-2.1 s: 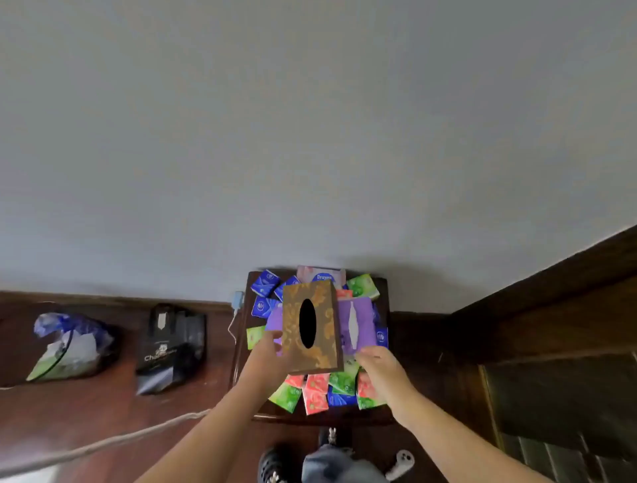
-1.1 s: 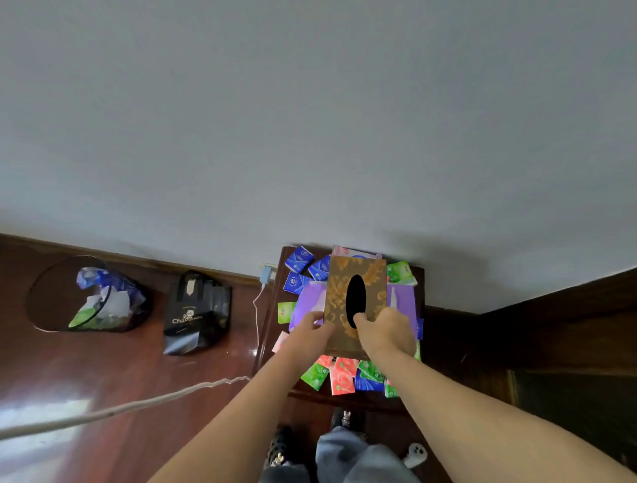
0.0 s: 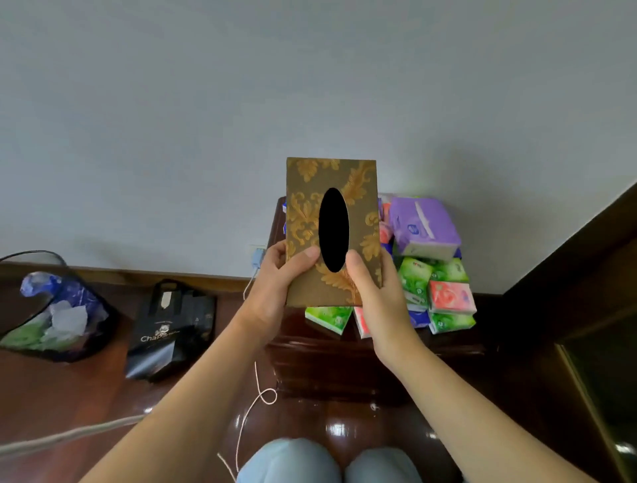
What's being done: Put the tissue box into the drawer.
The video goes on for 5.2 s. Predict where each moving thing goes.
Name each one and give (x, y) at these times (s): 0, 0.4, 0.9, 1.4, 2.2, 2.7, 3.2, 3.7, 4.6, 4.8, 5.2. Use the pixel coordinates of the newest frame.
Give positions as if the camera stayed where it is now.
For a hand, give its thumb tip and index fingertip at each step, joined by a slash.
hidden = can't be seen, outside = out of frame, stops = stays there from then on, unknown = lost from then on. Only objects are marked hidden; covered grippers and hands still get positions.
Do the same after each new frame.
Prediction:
brown floral tissue box: (333, 231) (375, 340) (438, 423) (410, 316) (398, 308) (384, 328) (383, 331) (341, 373) (301, 433) (301, 430) (342, 464)
wooden drawer: hidden (350, 385) (350, 385) (350, 385) (350, 385) (350, 385) (350, 385) (360, 390) (360, 429) stops
left hand: (318, 255)/(306, 250) (379, 412)/(329, 330) outside/(369, 377) (412, 354)/(369, 310) (398, 341)/(367, 311) (385, 365)/(344, 326) (381, 364)/(343, 329) (341, 411)/(304, 364) (293, 478)/(261, 419) (293, 469)/(265, 424) outside/(307, 446)
right hand: (348, 253)/(359, 236) (438, 382)/(429, 337) outside/(516, 420) (445, 405)/(460, 394) (435, 393)/(443, 373) (429, 415)/(443, 383) (433, 396)/(441, 378) (372, 443)/(370, 405) outside outside (379, 427)/(339, 429)

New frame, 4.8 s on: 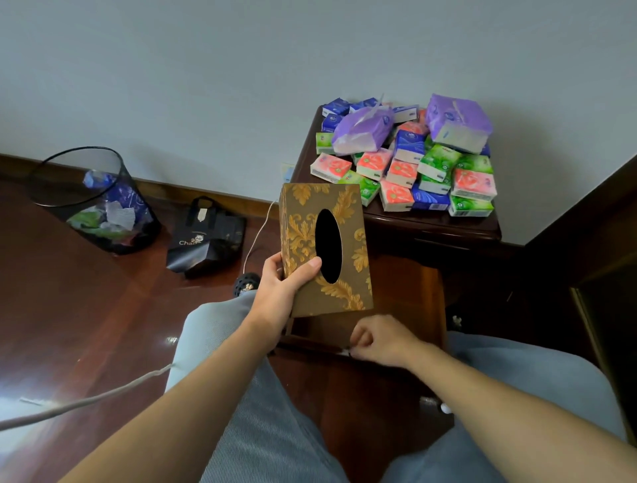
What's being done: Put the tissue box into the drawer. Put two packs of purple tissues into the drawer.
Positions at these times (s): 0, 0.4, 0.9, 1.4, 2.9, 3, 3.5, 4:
brown floral tissue box: (326, 248) (357, 288) (349, 291) (332, 277) (336, 253) stops
purple tissue pack: (459, 122) (459, 122) (459, 122) (459, 122) (459, 122) (455, 123) (449, 118) (419, 65)
purple tissue pack with protruding tissue: (362, 129) (362, 129) (362, 129) (362, 129) (374, 113) (373, 116) (370, 123) (365, 98)
left hand: (319, 264)/(295, 255) (345, 296)/(327, 283) (311, 276)/(300, 279) (315, 279)/(299, 273) (372, 128)/(340, 126) (368, 116)/(332, 121) (371, 139)/(330, 137) (367, 117)/(363, 108)
right hand: (349, 349)/(351, 339) (393, 259)/(355, 275) (354, 289)/(357, 298) (336, 264)/(343, 279) (480, 106)/(504, 126) (471, 105)/(500, 141) (464, 108)/(467, 130) (442, 76)/(428, 83)

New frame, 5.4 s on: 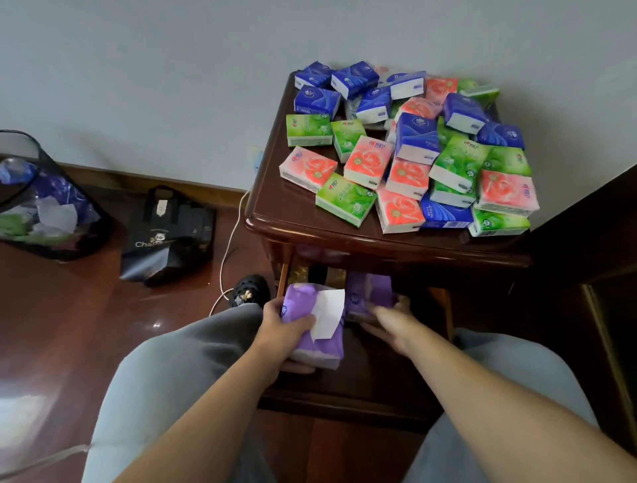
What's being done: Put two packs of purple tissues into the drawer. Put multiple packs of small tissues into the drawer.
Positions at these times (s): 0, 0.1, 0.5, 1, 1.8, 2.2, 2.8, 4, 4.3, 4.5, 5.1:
purple tissue pack with protruding tissue: (315, 324) (314, 323) (315, 322) (360, 329) (405, 306) (409, 304) (411, 296) stops
left hand: (314, 317)/(292, 302) (313, 317)/(292, 298) (314, 318)/(295, 296) (353, 320)/(340, 302) (351, 325)/(339, 300) (351, 329)/(340, 302) (349, 327)/(337, 302) (350, 328)/(337, 297) (350, 323)/(341, 299) (365, 298)/(361, 301) (412, 156)/(399, 136)
right hand: (363, 305)/(384, 293) (360, 301)/(376, 287) (373, 309)/(385, 289) (354, 338)/(354, 338) (409, 315)/(413, 323) (412, 310)/(413, 318) (388, 296)/(387, 305) (389, 297)/(395, 291) (395, 290)/(397, 285) (416, 281)/(410, 299) (441, 168)/(486, 126)

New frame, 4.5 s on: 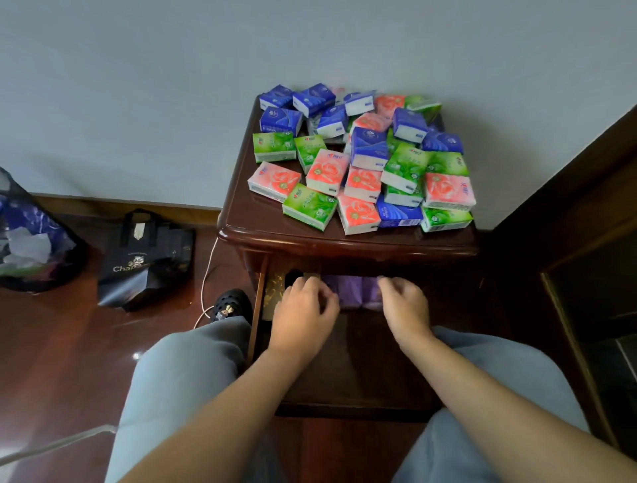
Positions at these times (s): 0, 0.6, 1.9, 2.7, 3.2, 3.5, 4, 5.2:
small blue tissue pack: (369, 148) (369, 148) (309, 274) (234, 327) (243, 333) (266, 341) (295, 372) (295, 376)
small green tissue pack: (404, 167) (404, 167) (393, 297) (275, 372) (269, 374) stops
left hand: (335, 296)/(331, 298) (360, 164)/(349, 147) (322, 283)/(311, 251) (244, 343)/(230, 311) (247, 326)/(239, 315) (258, 324)/(261, 315) (250, 357)/(252, 332) (343, 184)/(323, 160)
right hand: (382, 277)/(379, 294) (386, 172)/(424, 136) (372, 292)/(378, 268) (278, 367)/(282, 353) (283, 348)/(282, 344) (267, 336)/(267, 317) (305, 370)/(299, 353) (423, 185)/(468, 168)

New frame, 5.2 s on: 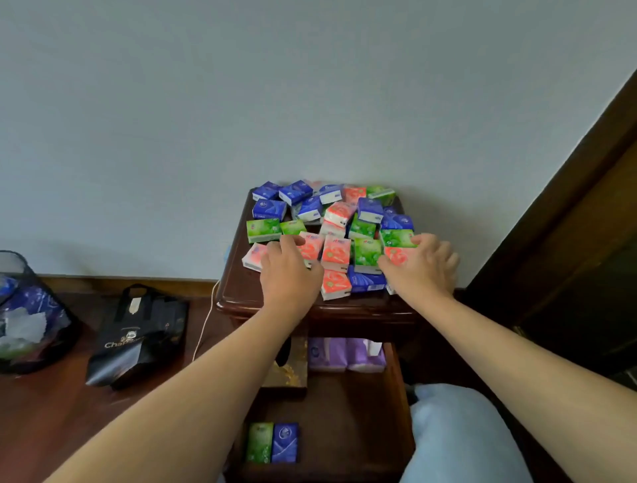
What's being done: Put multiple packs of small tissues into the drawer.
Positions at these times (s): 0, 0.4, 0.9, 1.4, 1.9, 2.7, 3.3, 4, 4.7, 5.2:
small pink tissue pack: (399, 257) (397, 257) (400, 251) (354, 254) (324, 410) (307, 442) stops
small pink tissue pack: (311, 247) (312, 247) (310, 245) (284, 253) (266, 378) (273, 408) (304, 413) (332, 439) (334, 443) (334, 443)
left hand: (317, 261)/(301, 244) (318, 261)/(309, 231) (320, 257)/(306, 237) (301, 269)/(264, 243) (289, 400)/(270, 363) (277, 410)/(273, 386) (293, 399)/(296, 384) (290, 444)/(291, 413) (294, 415)/(292, 400) (343, 279)/(331, 258)
right hand: (381, 259)/(414, 245) (380, 257)/(417, 248) (383, 257)/(415, 242) (344, 270)/(361, 233) (320, 413)/(317, 388) (315, 445)/(315, 426) (303, 410)/(302, 385) (338, 435)/(331, 419) (317, 410)/(310, 396) (381, 280)/(397, 253)

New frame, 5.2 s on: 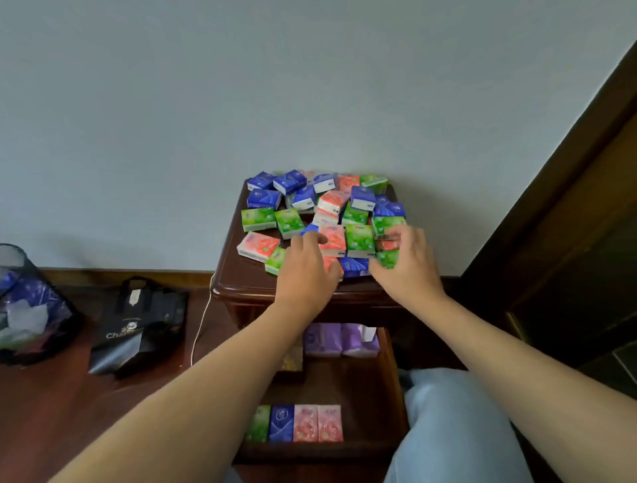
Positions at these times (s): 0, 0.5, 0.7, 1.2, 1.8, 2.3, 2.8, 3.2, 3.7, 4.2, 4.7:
small pink tissue pack: (332, 240) (334, 239) (332, 240) (323, 252) (308, 371) (305, 396) (312, 402) (341, 405) (380, 422) (376, 435) hidden
small green tissue pack: (359, 240) (360, 239) (359, 241) (368, 249) (362, 391) (355, 423) stops
left hand: (335, 262)/(324, 243) (349, 259)/(326, 221) (343, 259)/(323, 221) (332, 277)/(311, 236) (317, 373)/(308, 354) (312, 403)/(308, 380) (315, 402)/(313, 381) (334, 411)/(318, 374) (322, 422)/(319, 399) (315, 419)/(307, 399) (307, 410)/(296, 392)
right hand: (373, 264)/(389, 237) (353, 263)/(363, 224) (354, 262)/(363, 225) (349, 280)/(357, 225) (355, 379)/(353, 368) (359, 414)/(350, 405) (364, 418)/(355, 390) (332, 404)/(327, 378) (384, 399)/(375, 393) (352, 406)/(351, 388) (330, 403)/(334, 387)

